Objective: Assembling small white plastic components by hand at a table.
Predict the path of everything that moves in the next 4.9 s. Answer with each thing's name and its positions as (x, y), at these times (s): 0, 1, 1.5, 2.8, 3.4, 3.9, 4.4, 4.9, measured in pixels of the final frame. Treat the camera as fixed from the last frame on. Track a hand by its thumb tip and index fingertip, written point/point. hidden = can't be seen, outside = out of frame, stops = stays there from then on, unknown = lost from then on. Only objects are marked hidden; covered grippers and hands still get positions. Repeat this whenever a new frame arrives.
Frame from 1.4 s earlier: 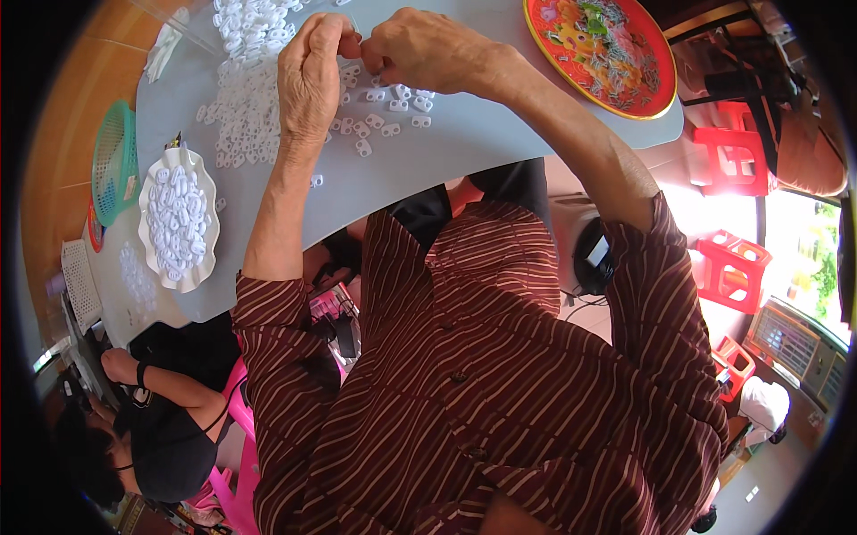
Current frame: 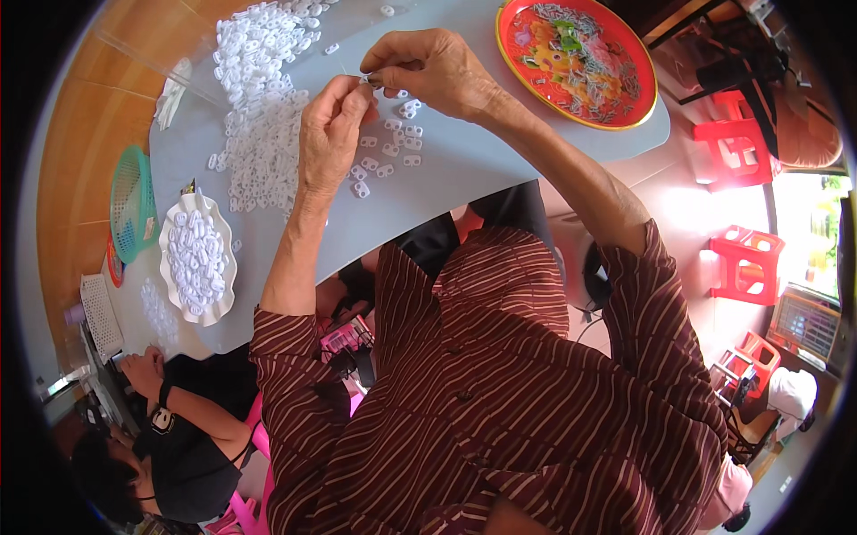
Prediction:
small white plastic piece: (364, 79) (379, 113) (387, 111) (397, 107) (391, 101) stops
small metal pins: hidden hidden hidden (416, 95) (400, 85) stops
left hand: (368, 82)/(374, 95) (371, 108)/(380, 117) (376, 109)/(383, 117) (389, 103)/(396, 115) (384, 100)/(388, 112) (388, 103)/(389, 111) (396, 105)/(394, 113) (401, 105)/(397, 107)
right hand: (384, 75)/(373, 65) (538, 72)/(533, 63) (536, 74)/(532, 74) (424, 92)/(415, 89) (408, 86)/(400, 77) (406, 91)/(400, 75) (409, 96)/(401, 84) (406, 90)/(410, 105)

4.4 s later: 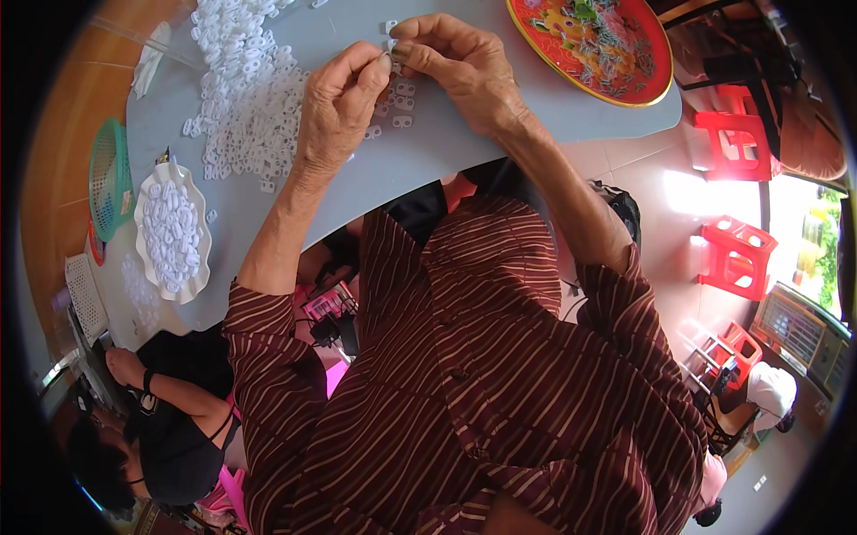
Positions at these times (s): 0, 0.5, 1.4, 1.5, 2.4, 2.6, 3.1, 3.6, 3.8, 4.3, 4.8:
small white plastic piece: (387, 55) (390, 51) (379, 36) (327, 23) hidden hidden hidden hidden hidden hidden hidden
small white plastic piece: hidden hidden hidden (352, 53) (358, 44) (356, 46) (361, 48) (386, 34) (392, 36) (396, 42) (401, 49)
small metal pins: (395, 47) (396, 42) (409, 33) (414, 36) (416, 42) (413, 43) (410, 41) (402, 54) (399, 57) (397, 60) hidden
left hand: (388, 59)/(385, 68) (394, 59)/(389, 61) (367, 44)/(373, 43) (323, 30)/(330, 27) (350, 55)/(361, 37) (354, 56)/(360, 38) (357, 53)/(364, 36) (362, 37)/(377, 22) (368, 39)/(381, 27) (374, 43)/(384, 31) (385, 42)/(385, 52)
right hand: (403, 50)/(395, 37) (401, 43)/(403, 60) (410, 42)/(404, 47) (420, 36)/(410, 42) (413, 44)/(404, 50) (412, 49)/(403, 52) (409, 47)/(400, 50) (402, 61)/(402, 34) (398, 65)/(403, 31) (398, 70)/(401, 31) (404, 66)/(399, 41)

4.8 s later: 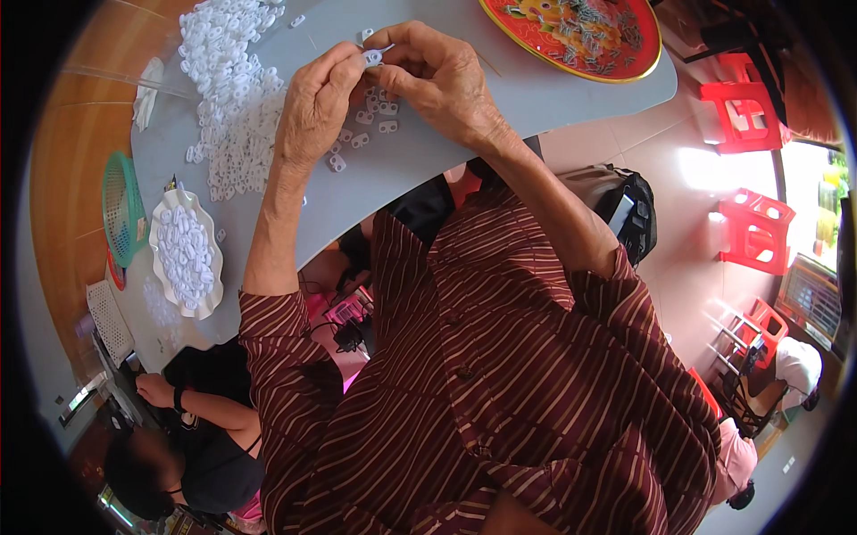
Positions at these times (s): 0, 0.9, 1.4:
right hand: (379, 72)/(373, 49) (376, 85)/(386, 64) (379, 85)/(391, 68)

